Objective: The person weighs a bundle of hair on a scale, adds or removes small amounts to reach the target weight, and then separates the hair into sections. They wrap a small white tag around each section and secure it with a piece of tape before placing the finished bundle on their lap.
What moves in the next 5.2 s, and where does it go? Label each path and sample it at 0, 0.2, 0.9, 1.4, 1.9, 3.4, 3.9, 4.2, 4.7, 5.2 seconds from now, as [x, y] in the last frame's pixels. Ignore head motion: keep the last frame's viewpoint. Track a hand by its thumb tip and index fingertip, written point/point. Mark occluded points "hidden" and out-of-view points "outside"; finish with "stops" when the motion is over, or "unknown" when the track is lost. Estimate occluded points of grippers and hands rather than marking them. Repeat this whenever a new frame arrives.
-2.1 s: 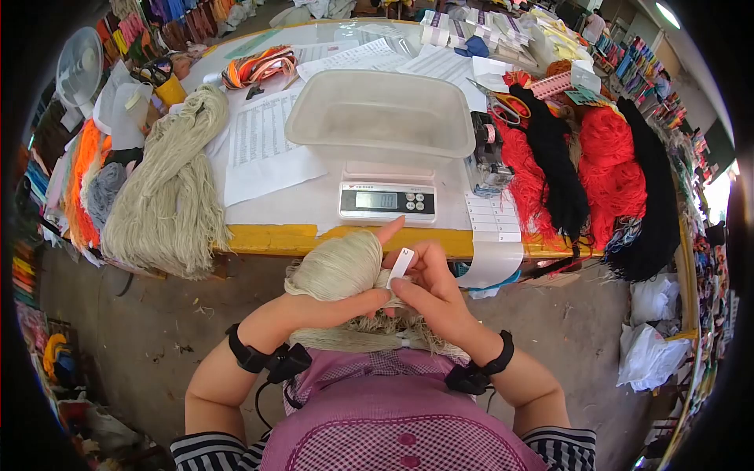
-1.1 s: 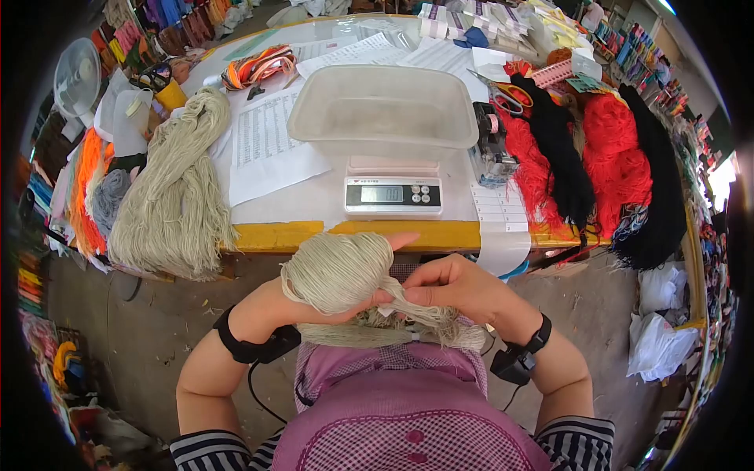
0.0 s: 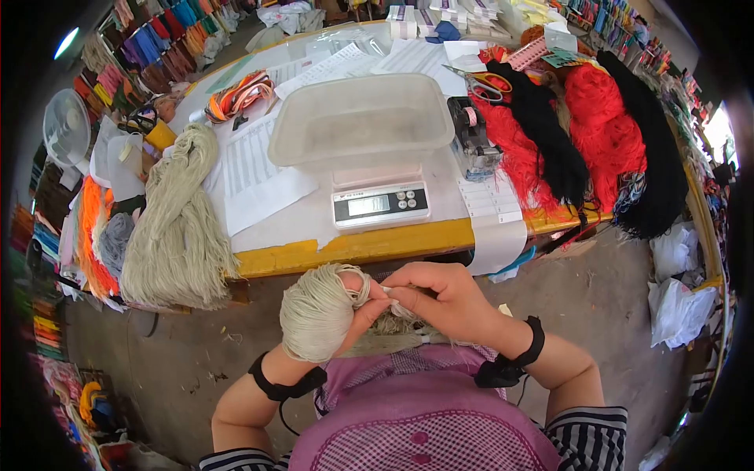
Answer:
beige hair section: [395, 313] [394, 307] [391, 312] [404, 291] [398, 291] [411, 296] [417, 296] [422, 292] [412, 287] [381, 326]
beige hair hank: [318, 310] [318, 313] [317, 297] [306, 288] [295, 288] [298, 289] [306, 306] [316, 312] [246, 297] [150, 329]
small white tag: [389, 294] [387, 292] [391, 286] [376, 274] [366, 273] [385, 265] [395, 260] [403, 268] [458, 306] [428, 326]
piece of clear tape: hidden hidden hidden hidden [488, 149] [352, 265] [365, 263] hidden hidden hidden
left hand: [391, 305]/[375, 300] [384, 292]/[374, 282] [377, 286]/[380, 285] [364, 275]/[362, 271] [347, 273]/[345, 269] [350, 268]/[355, 267] [363, 280]/[350, 275] [371, 289]/[365, 285] [281, 280]/[266, 226] [166, 308]/[140, 263]
right hand: [395, 296]/[389, 290] [397, 292]/[387, 278] [394, 293]/[397, 281] [442, 219]/[440, 204] [488, 140]/[489, 142] [365, 270]/[360, 262] [375, 268]/[371, 239] [386, 260]/[380, 251] [479, 357]/[473, 336] [564, 329]/[563, 321]

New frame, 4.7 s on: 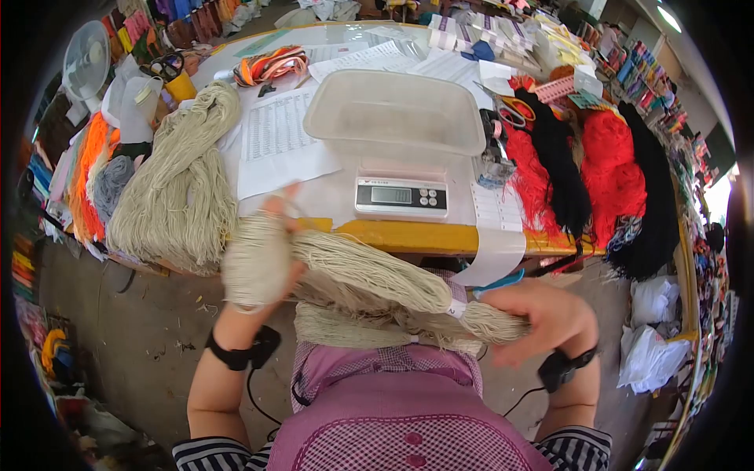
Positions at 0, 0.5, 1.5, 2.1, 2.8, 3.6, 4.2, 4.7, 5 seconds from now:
beige hair section: [406, 286] [368, 320] [380, 328] stops
beige hair hank: [258, 261] [139, 279] [264, 233] [294, 218] [286, 211] [221, 307] [242, 329] [223, 332] [208, 334]
beige hair section: hidden hidden hidden hidden [327, 182] [299, 75] [363, 15] [397, 11] [416, 10]
small white tag: [456, 309] [415, 327] [423, 331] stops
left hand: [296, 251]/[299, 191] [164, 259]/[144, 204] [189, 127]/[291, 142] [247, 140]/[323, 166] [302, 202]/[316, 197] [176, 317]/[181, 325] [191, 354]/[199, 354] unknown
right hand: [494, 348]/[487, 329] [550, 346]/[549, 339] [305, 241]/[311, 223] [332, 213]/[318, 212] [352, 191]/[342, 185] unknown

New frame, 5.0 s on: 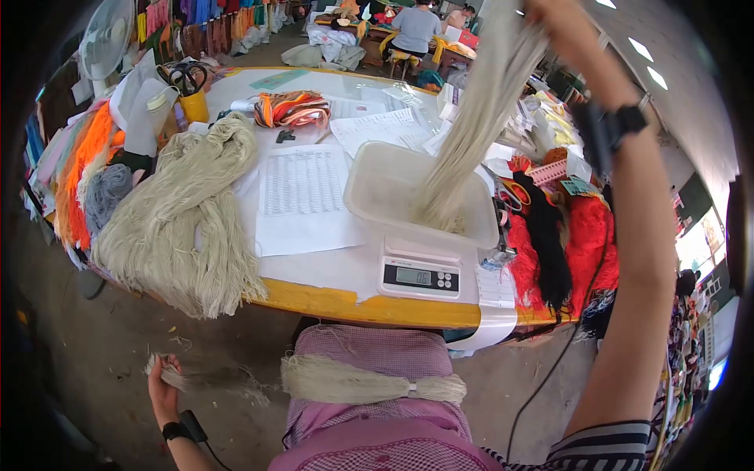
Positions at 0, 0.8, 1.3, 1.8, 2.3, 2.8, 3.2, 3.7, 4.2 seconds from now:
beige hair hank: [200, 379] [336, 358] [344, 337] [297, 253] [323, 271] [379, 278] [375, 278] [370, 278] [315, 310]
beige hair section: [481, 118] [451, 221] [451, 221] [451, 221] [453, 218] [452, 225] [452, 226] [450, 224] [448, 211]
left hand: [154, 353]/[161, 358] [345, 370]/[357, 277] [395, 334]/[399, 333] [334, 210]/[325, 190] [381, 242]/[387, 242] [441, 264]/[446, 264] [433, 264]/[437, 263] [431, 266]/[436, 262] [274, 250]/[285, 267]
right hand: outside [420, 325]/[417, 305] [428, 318]/[416, 332] [453, 268]/[473, 242] [463, 259]/[458, 259] [459, 260]/[449, 260] [455, 262]/[446, 255] [461, 253]/[452, 248] [485, 178]/[474, 178]

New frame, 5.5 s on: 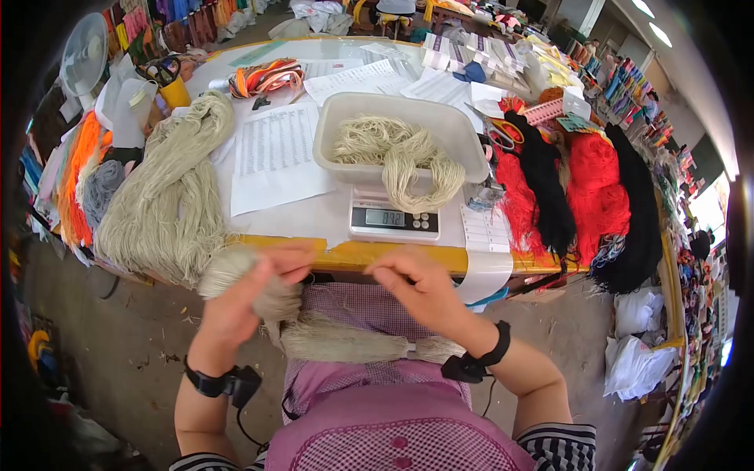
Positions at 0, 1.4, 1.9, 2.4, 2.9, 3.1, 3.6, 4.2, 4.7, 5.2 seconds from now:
beige hair hank: [242, 283] [305, 271] [248, 277] [231, 305] [388, 298] [385, 294] [391, 279] [384, 278] [360, 273] [355, 275]
beige hair section: [398, 159] [398, 159] [390, 143] [536, 401] [460, 351] [464, 340] [470, 325] [446, 326] [431, 330] [436, 331]
small white tag: hidden hidden hidden hidden hidden hidden [491, 236] [443, 291] [415, 277] [414, 292]
left hand: [261, 257]/[293, 249] [345, 255]/[362, 255] [243, 242]/[257, 247] [174, 273]/[229, 199] [441, 350]/[453, 264] [435, 333]/[443, 277] [440, 306]/[438, 266] [420, 306]/[433, 229] [407, 298]/[414, 235] [405, 291]/[423, 249]
right hand: [379, 282]/[378, 255] [383, 271]/[379, 266] [432, 173]/[429, 159] [722, 279]/[694, 285] [442, 330]/[447, 333] [494, 278]/[495, 266] [502, 249]/[504, 239] [453, 294]/[448, 282] [425, 292]/[428, 273] [422, 296]/[419, 289]

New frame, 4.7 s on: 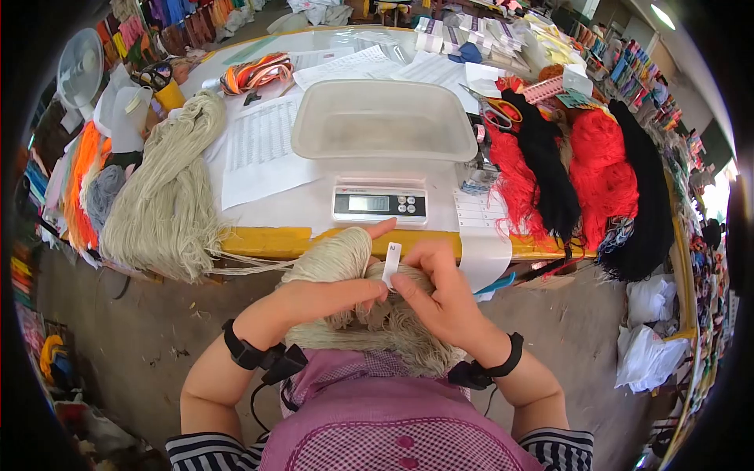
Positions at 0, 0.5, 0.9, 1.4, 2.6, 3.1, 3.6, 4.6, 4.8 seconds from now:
beige hair hank: [332, 260] [325, 261] [325, 272] [324, 275] [295, 262] [298, 261] [301, 257] [314, 263] [315, 266]
beige hair section: [406, 320] [412, 321] [427, 325] [417, 315] [399, 297] [394, 301] [387, 305] [388, 313] [389, 314]
small white tag: [391, 264] [390, 280] [400, 294] [395, 263] [349, 257] [354, 258] [362, 246] [385, 260] [387, 260]
piece of clear tape: hidden hidden hidden hidden [491, 170] [488, 179] [401, 262] [386, 257] [388, 257]
left hand: [381, 286]/[390, 219] [379, 278]/[395, 233] [391, 305]/[394, 295] [390, 275]/[390, 261] [348, 262]/[346, 253] [353, 261]/[352, 257] [353, 247]/[360, 239] [377, 260]/[383, 259] [381, 265]/[381, 264]
right hand: [401, 279]/[404, 259] [399, 283]/[399, 276] [403, 282]/[399, 291] [408, 271]/[398, 258] [502, 164]/[498, 170] [496, 176]/[496, 179] [416, 247]/[412, 246] [393, 254]/[394, 245] [395, 255]/[395, 247]

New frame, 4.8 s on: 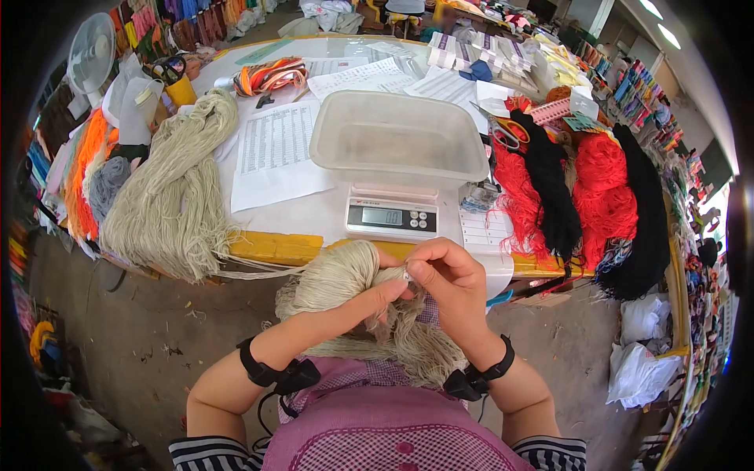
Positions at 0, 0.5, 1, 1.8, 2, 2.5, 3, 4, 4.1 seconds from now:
beige hair hank: [335, 277] [340, 281] [323, 263] [332, 267] [333, 276] [333, 287] [328, 277] [332, 289] [330, 285]
small white tag: [405, 274] [407, 279] [382, 268] [395, 273] [399, 282] [398, 286] [394, 269] [412, 287] [409, 284]
left hand: [402, 278]/[399, 278] [402, 280]/[401, 284] [378, 255]/[380, 258] [383, 264]/[386, 269] [392, 276]/[394, 279] [390, 292]/[391, 290] [385, 269]/[389, 269] [400, 291]/[399, 284] [401, 285]/[395, 280]
right hand: [413, 269]/[413, 262] [419, 261]/[421, 254] [430, 277]/[445, 256] [407, 285]/[416, 262] [411, 285]/[422, 257] [414, 279]/[426, 245] [407, 284]/[406, 273] [422, 275]/[423, 267] [429, 272]/[430, 264]

